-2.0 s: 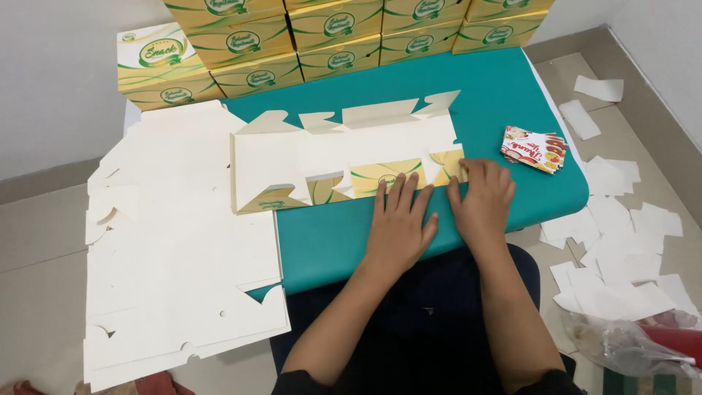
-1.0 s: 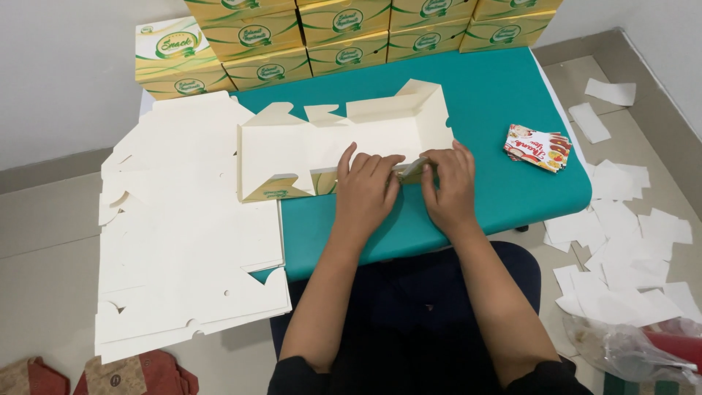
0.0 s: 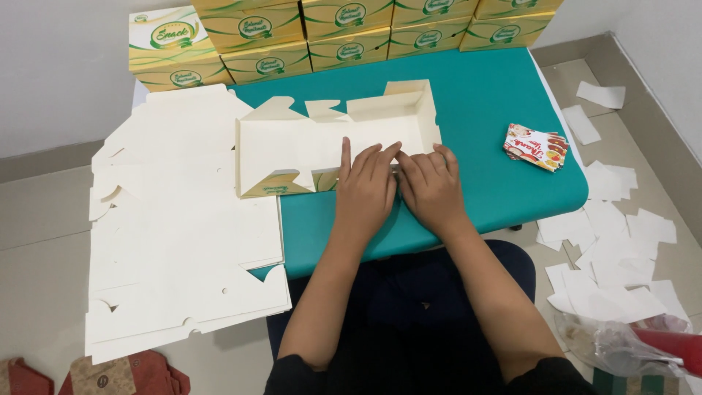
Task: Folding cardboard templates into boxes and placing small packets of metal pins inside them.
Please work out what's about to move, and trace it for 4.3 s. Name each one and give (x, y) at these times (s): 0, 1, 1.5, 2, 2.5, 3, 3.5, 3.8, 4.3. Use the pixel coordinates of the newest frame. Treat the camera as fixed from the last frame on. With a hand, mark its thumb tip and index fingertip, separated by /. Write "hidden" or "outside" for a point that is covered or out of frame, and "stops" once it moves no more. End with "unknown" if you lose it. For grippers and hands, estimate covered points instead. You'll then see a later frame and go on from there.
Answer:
yellow snack box folded from a template: (338, 140) (341, 138) (343, 133) (342, 130) (347, 127) (347, 128) (354, 124) (362, 124) (373, 129)
left hand: (391, 168)/(402, 143) (372, 189)/(365, 157) (389, 188)/(383, 157) (389, 190)/(389, 159) (394, 192)/(397, 162) (381, 190)/(379, 160) (389, 196)/(400, 165) (388, 194)/(397, 169) (426, 212)/(382, 177)
right hand: (397, 167)/(396, 152) (398, 168)/(391, 150) (397, 168)/(392, 150) (409, 166)/(401, 157) (415, 164)/(407, 159) (412, 164)/(403, 160) (414, 166)/(402, 163) (414, 183)/(407, 176) (484, 145)/(464, 131)

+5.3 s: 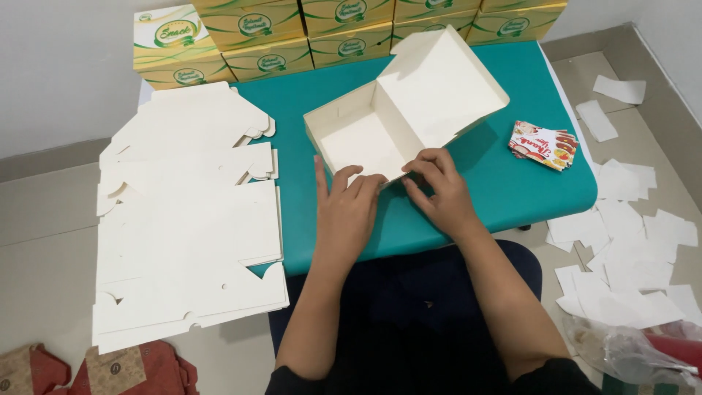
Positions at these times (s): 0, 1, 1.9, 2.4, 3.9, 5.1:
yellow snack box folded from a template: (397, 115) (387, 64) (385, 70) (382, 65) stops
left hand: (377, 187)/(384, 178) (353, 121)/(354, 99) (354, 114)/(352, 108) (354, 113)/(353, 106) (348, 110)/(350, 95) (363, 121)/(362, 84)
right hand: (406, 177)/(403, 167) (369, 102)/(371, 93) (375, 102)/(382, 93) (372, 103)/(362, 87) (375, 105)/(357, 89) (376, 106)/(359, 94)

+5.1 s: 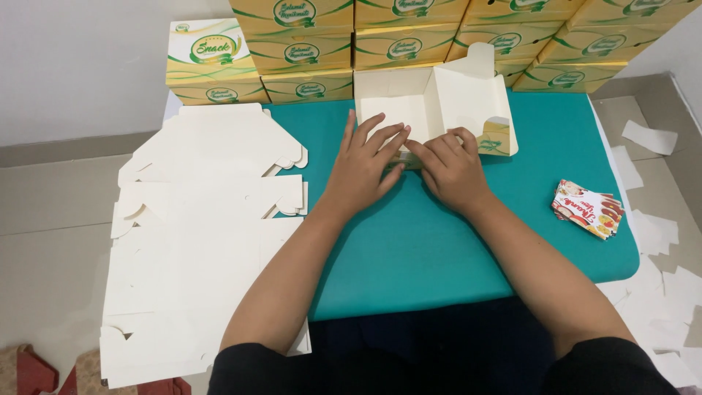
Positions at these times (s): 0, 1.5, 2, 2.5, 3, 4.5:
yellow snack box folded from a template: (432, 112) (406, 153) (391, 175) (390, 131) (371, 122) (395, 126)
thank-you card: (585, 207) (585, 207) (585, 207) (585, 207) (595, 191) (380, 179)
left hand: (403, 164)/(410, 129) (350, 118)/(361, 109) (346, 128)/(355, 121) (343, 115)/(346, 109) (335, 112)/(337, 106) (343, 116)/(353, 107)
right hand: (421, 152)/(405, 139) (445, 167)/(448, 171) (439, 171)/(441, 179) (436, 135)/(426, 134) (562, 212)/(572, 190) (385, 172)/(368, 154)

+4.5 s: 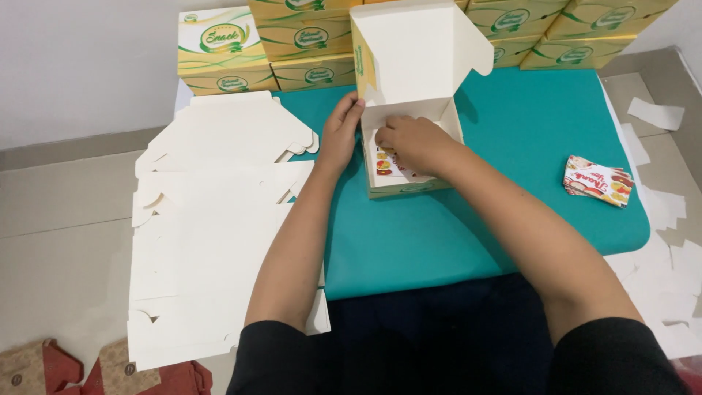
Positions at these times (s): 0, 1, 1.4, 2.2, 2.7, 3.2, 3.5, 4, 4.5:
yellow snack box folded from a template: (410, 110) (401, 111) (397, 104) (401, 111) (410, 111) (412, 122) stops
small white paper packet: hidden (611, 239) (616, 224) (394, 136) stops
left hand: (358, 102)/(367, 93) (361, 102)/(365, 81) (350, 98)/(354, 81) (339, 95)/(351, 86) (356, 102)/(358, 84) (375, 118)/(348, 69) (370, 120)/(350, 70) (366, 121)/(347, 69) (364, 120)/(351, 69)
right hand: (401, 158)/(382, 140) (571, 259)/(574, 248) (595, 240)/(596, 233) (430, 157)/(423, 153) (516, 54)/(472, 58) (454, 103)/(461, 59) (471, 107)/(469, 64) (471, 115)/(464, 72) (472, 118)/(466, 72)

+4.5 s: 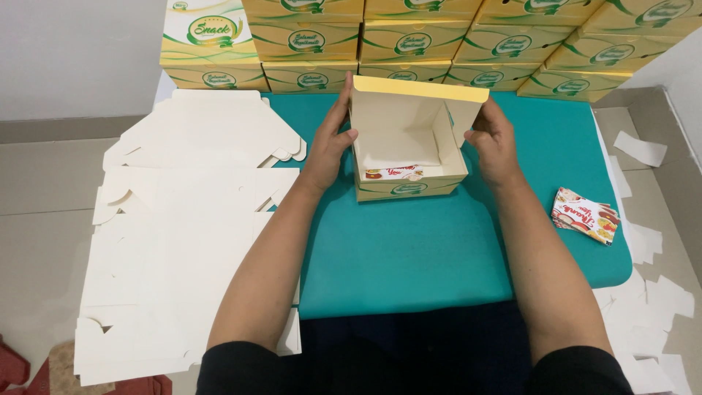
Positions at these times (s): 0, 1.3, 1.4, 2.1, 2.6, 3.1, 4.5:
yellow snack box folded from a template: (410, 139) (404, 131) (405, 128) (405, 129) (403, 129) (399, 128) (190, 26)
left hand: (362, 131)/(354, 76) (349, 134)/(359, 82) (356, 136)/(366, 94) (396, 161)/(382, 103) (382, 141)/(358, 82) (381, 149)/(349, 85) (163, 64)/(138, 37)
right hand: (470, 139)/(468, 92) (457, 141)/(451, 92) (455, 139)/(450, 95) (426, 160)/(429, 109) (437, 150)/(452, 84) (427, 172)/(451, 84) (242, 49)/(228, 20)

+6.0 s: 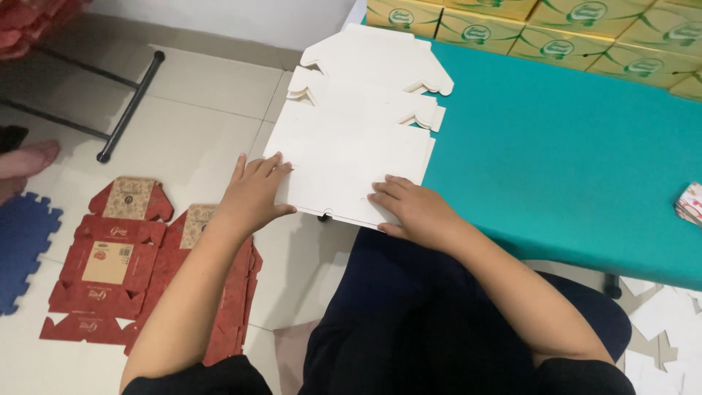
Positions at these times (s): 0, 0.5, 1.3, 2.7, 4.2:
flat cardboard box template: (356, 132) (400, 135) (678, 211) (551, 155) (555, 147)
flat cardboard box template: hidden (375, 212) (444, 201) (316, 144) (316, 144)
left hand: (292, 211)/(287, 167) (314, 197)/(336, 165) (376, 267)/(416, 250) (488, 284)/(515, 226) (495, 236)/(516, 213)
right hand: (385, 226)/(376, 198) (482, 181)/(473, 173) outside (588, 206)/(592, 198) (550, 248)/(553, 221)

